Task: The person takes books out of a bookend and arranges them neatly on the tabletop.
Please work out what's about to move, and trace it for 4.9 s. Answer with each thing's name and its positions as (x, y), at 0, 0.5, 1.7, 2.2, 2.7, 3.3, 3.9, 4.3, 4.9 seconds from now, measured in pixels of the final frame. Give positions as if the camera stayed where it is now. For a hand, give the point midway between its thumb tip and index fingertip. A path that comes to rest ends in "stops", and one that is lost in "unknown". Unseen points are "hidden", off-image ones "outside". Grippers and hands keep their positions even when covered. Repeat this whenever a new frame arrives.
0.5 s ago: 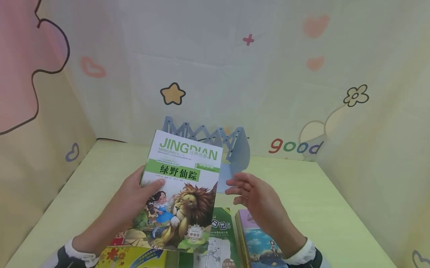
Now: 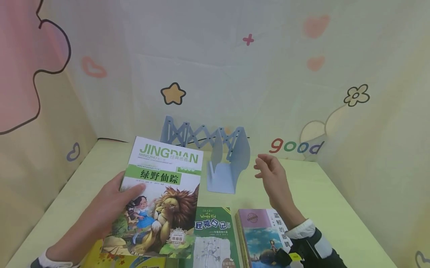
white and green book with lion cover: (157, 196) (141, 207) (134, 223) (134, 230) (135, 231) (135, 234) stops
left hand: (151, 174) (139, 183) (128, 202) (128, 207) (130, 211) (126, 215) (126, 215) (131, 217) (119, 199)
right hand: (257, 156) (253, 147) (244, 148) stops

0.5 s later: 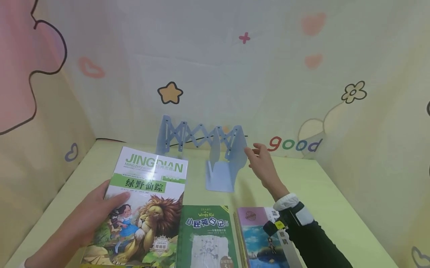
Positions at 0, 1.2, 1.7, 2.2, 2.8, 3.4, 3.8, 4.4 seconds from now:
white and green book with lion cover: (139, 206) (132, 223) (132, 229) (134, 230) (134, 234) stops
left hand: (137, 183) (126, 201) (127, 207) (128, 211) (125, 214) (124, 215) (129, 217) (117, 199)
right hand: (251, 146) (242, 146) stops

